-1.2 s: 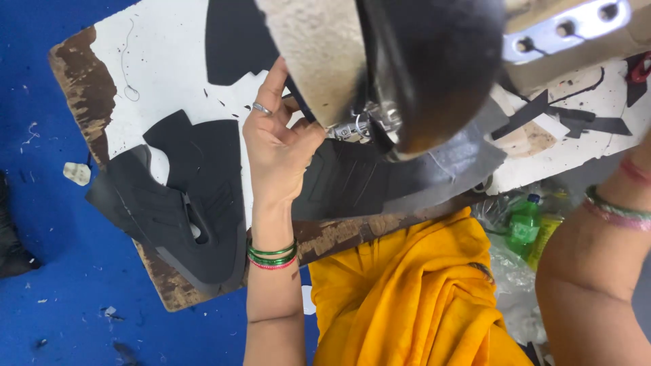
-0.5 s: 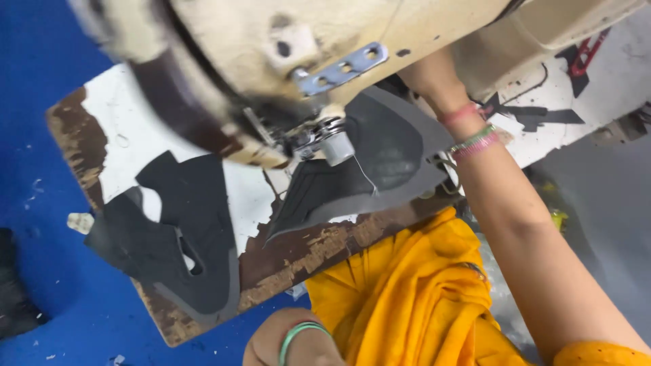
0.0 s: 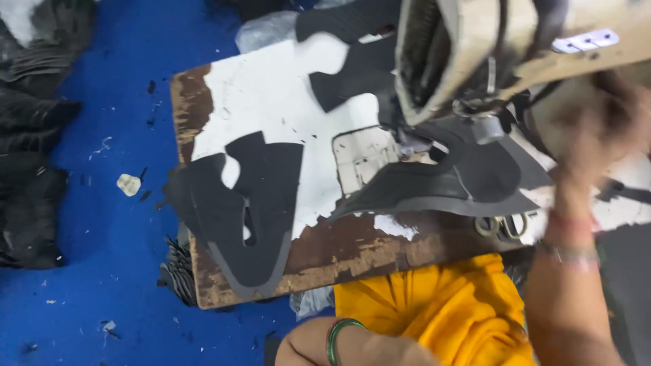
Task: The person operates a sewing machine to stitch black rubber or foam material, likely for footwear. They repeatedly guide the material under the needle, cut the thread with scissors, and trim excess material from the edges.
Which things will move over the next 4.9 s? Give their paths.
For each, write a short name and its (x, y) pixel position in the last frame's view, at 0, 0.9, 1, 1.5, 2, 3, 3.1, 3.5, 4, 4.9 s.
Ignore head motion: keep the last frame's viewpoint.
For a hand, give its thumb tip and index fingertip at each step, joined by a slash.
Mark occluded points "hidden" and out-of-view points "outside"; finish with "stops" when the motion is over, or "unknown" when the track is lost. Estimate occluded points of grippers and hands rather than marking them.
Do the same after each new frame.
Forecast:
black stitched shoe upper: (463, 175) (445, 194) (469, 176) (359, 136) (340, 157) stops
black shoe upper with grey edge: (249, 208) (235, 229) (239, 231) (201, 245) (345, 221) (362, 248) (364, 249) (365, 246) (367, 252) (378, 274)
right hand: (585, 109)/(589, 98) (410, 256)/(427, 254) (487, 234)/(497, 243) (350, 247)/(351, 214) (369, 223)/(368, 197) (380, 251)/(377, 224) (379, 253)/(375, 225) (367, 238)/(369, 211) (374, 245)/(383, 218) (466, 222)/(487, 197)

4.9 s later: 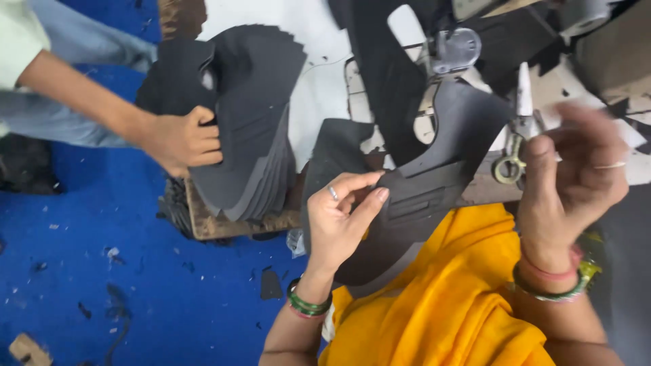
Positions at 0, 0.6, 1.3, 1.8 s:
black shoe upper with grey edge: (397, 198) (406, 213) (407, 219) (409, 222)
left hand: (384, 194)/(381, 176) (406, 223)/(407, 197) stops
right hand: (517, 139)/(554, 105) (430, 213)/(422, 189) (432, 213)/(421, 194) (442, 217)/(419, 189)

